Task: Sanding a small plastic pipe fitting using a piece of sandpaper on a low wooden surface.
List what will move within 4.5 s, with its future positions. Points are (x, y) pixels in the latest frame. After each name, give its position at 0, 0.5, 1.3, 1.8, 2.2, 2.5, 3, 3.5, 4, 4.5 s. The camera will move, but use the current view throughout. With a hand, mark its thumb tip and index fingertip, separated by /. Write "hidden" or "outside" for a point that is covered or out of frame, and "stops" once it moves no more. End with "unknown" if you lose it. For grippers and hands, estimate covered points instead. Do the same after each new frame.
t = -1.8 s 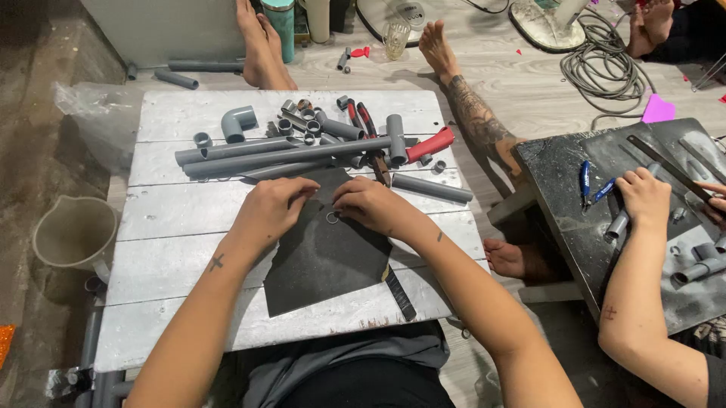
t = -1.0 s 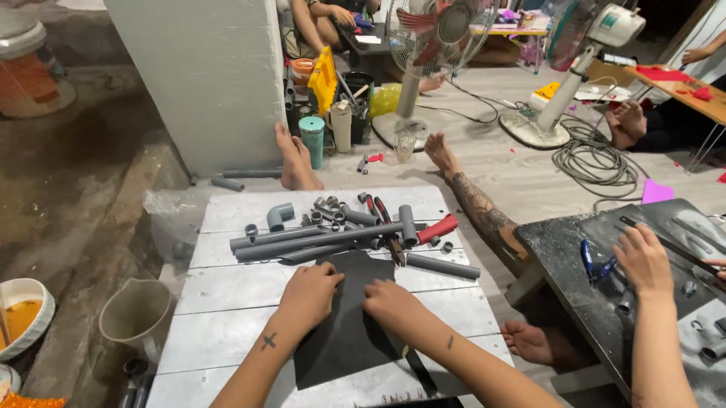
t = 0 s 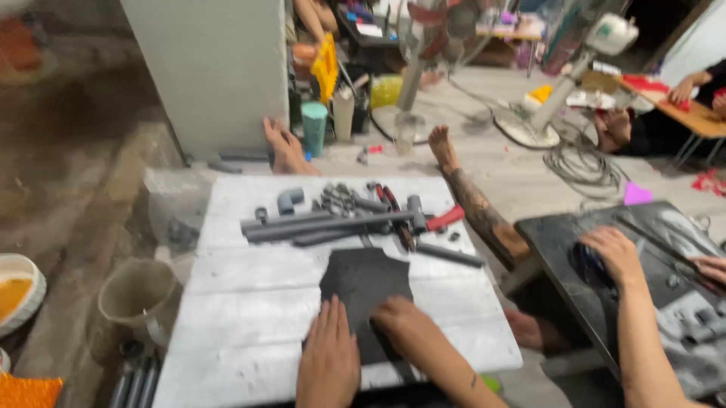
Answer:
small thin gray plastic pipe ring: (371, 278) (371, 278) (371, 278) (371, 278) (371, 278) (397, 344) (403, 349) (368, 340) (359, 342) (373, 350)
left hand: (356, 337)/(342, 303) (355, 339)/(344, 305) (302, 342)/(299, 319) (361, 352)/(335, 315) (358, 351)/(335, 315) (356, 349)/(333, 317) (398, 352)/(403, 347) (372, 343)/(363, 327) (366, 346)/(360, 326) (379, 351)/(370, 335)
right hand: (385, 328)/(377, 323) (380, 326)/(369, 319) (403, 322)/(399, 312) (405, 339)/(394, 328) (420, 337)/(410, 319) (396, 350)/(398, 337) (405, 351)/(407, 335) (419, 260)/(418, 256) (405, 254)/(409, 251) (407, 256)/(410, 254)

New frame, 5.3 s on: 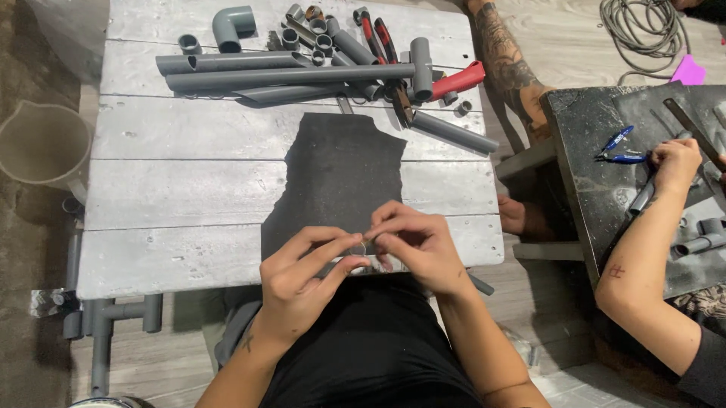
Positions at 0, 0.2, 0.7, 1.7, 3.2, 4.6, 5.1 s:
small thin gray plastic pipe ring: (363, 248) (364, 249) (361, 255) (351, 257) (337, 251) (331, 271) (333, 275)
small yellow-backed sandpaper scrap: hidden (371, 248) (368, 251) (360, 251) (351, 251) (341, 281) (349, 278)
left hand: (365, 257)/(357, 238) (362, 254)/(360, 235) (357, 254)/(354, 240) (348, 254)/(346, 241) (341, 255)/(345, 239) (338, 277)/(335, 260) (339, 282)/(336, 264)
right hand: (376, 238)/(367, 238) (373, 244)/(366, 247) (368, 254)/(355, 265) (360, 255)/(362, 273) (349, 255)/(341, 249) (349, 277)/(333, 270) (363, 274)/(345, 266)

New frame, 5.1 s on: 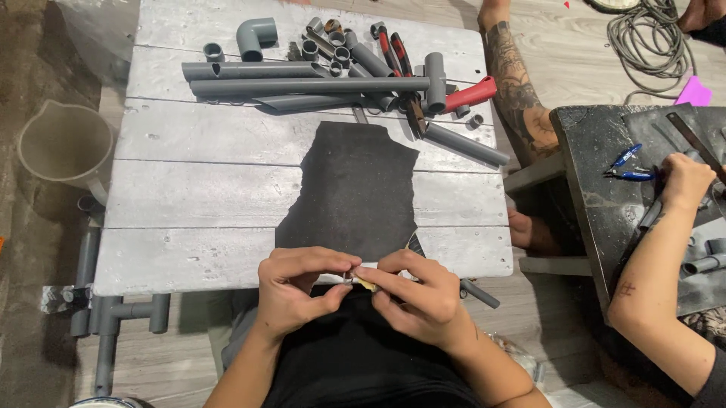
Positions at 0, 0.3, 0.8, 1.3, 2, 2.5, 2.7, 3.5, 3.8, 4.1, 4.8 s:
small thin gray plastic pipe ring: (347, 278) (346, 278) (346, 281) (357, 269) (340, 270) (358, 266) (359, 265) (351, 267) (357, 267) (359, 267) (350, 265)
small yellow-backed sandpaper scrap: (363, 281) (355, 288) (354, 293) (360, 287) (368, 279) (375, 260) (375, 259) (363, 273) (372, 262) (373, 264) hidden
left hand: (352, 286)/(349, 268) (355, 282)/(351, 271) (348, 287)/(352, 271) (350, 277)/(358, 264) (338, 266)/(346, 264) (350, 268)/(363, 257) (358, 270)/(361, 254) (349, 263)/(358, 264) (356, 271)/(362, 257) (367, 271)/(367, 252) (346, 267)/(363, 240)
right hand: (376, 278)/(359, 270) (362, 285)/(351, 275) (357, 292)/(348, 281) (362, 280)/(359, 272) (354, 286)/(353, 278) (361, 269)/(357, 267) (363, 266)/(361, 269) (350, 281)/(352, 274) (360, 267)/(361, 269) (363, 269)/(364, 270) (353, 253)/(368, 275)

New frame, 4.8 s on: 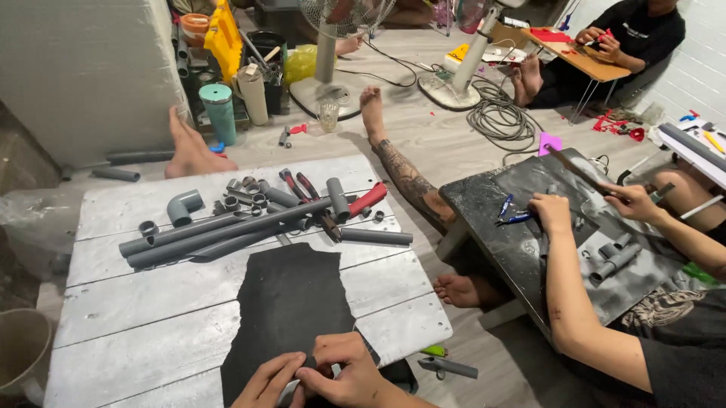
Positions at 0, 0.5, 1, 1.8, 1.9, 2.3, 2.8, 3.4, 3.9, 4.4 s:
small thin gray plastic pipe ring: (299, 379) (300, 381) (299, 369) (286, 360) (286, 361) (285, 363) (287, 370) (286, 361) (286, 359) (279, 356)
small yellow-backed sandpaper scrap: hidden hidden hidden (295, 354) (294, 354) (284, 368) (294, 373) (293, 358) stops
left hand: (301, 384)/(308, 351) (307, 382)/(310, 372) (301, 390)/(308, 355) (288, 368)/(288, 349) (289, 370)/(290, 349) (287, 371)/(293, 352) (287, 373)/(295, 360) (283, 369)/(281, 347) (283, 368)/(281, 347) (278, 364)/(274, 343)
right hand: (297, 366)/(318, 383) (304, 384)/(311, 391) (300, 368)/(296, 385) (303, 350)/(302, 354) (301, 355)/(298, 353) (298, 364)/(293, 365) (298, 376)/(287, 377) (296, 362)/(323, 387) (300, 357)/(321, 383) (297, 357)/(315, 388)

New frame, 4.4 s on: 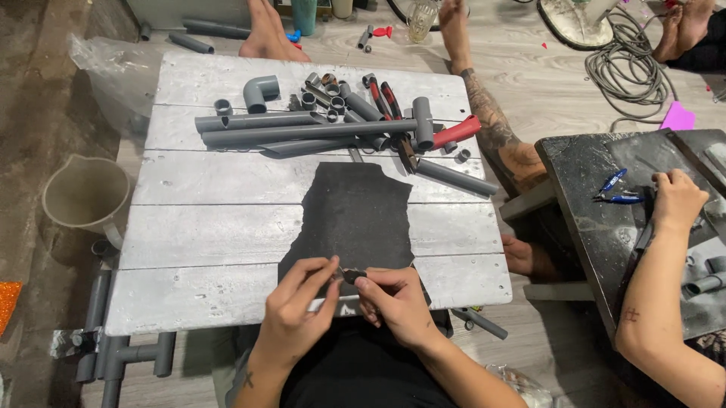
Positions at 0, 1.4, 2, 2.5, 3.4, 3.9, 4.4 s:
small thin gray plastic pipe ring: (339, 273) (338, 287) (336, 284) (338, 287) (343, 278) (338, 258) (328, 263)
small yellow-backed sandpaper scrap: (353, 275) (346, 291) (346, 289) (379, 251) (425, 198) stops
left hand: (336, 279)/(337, 259) (331, 283)/(344, 282) (328, 284)/(340, 278) (331, 280)/(345, 279) (341, 270)/(340, 288) (172, 305)/(183, 319) (312, 290)/(297, 258)
right hand: (356, 278)/(368, 313) (365, 301)/(350, 289) (363, 297)/(346, 286) (365, 290)/(345, 280) (348, 276)/(341, 272) (345, 264)/(340, 259) (344, 268)/(329, 263)

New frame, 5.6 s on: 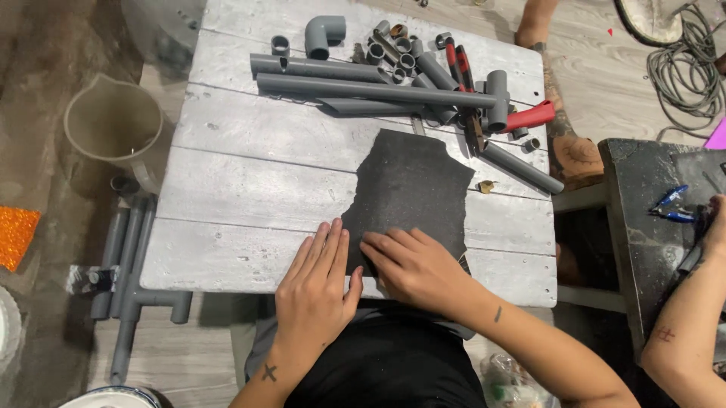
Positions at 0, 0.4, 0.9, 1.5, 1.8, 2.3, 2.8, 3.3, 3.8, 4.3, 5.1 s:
small thin gray plastic pipe ring: hidden hidden hidden hidden hidden hidden hidden hidden (395, 216) (396, 208) (398, 197)
right hand: (376, 263)/(363, 244) (379, 276)/(369, 253) (378, 275)/(366, 250) (387, 271)/(374, 246) (402, 214)/(394, 191) (430, 287)/(419, 251) (394, 215)/(382, 190) (434, 258)/(418, 233) (407, 216)/(400, 199) (396, 228)/(381, 215) (408, 196)/(392, 183)

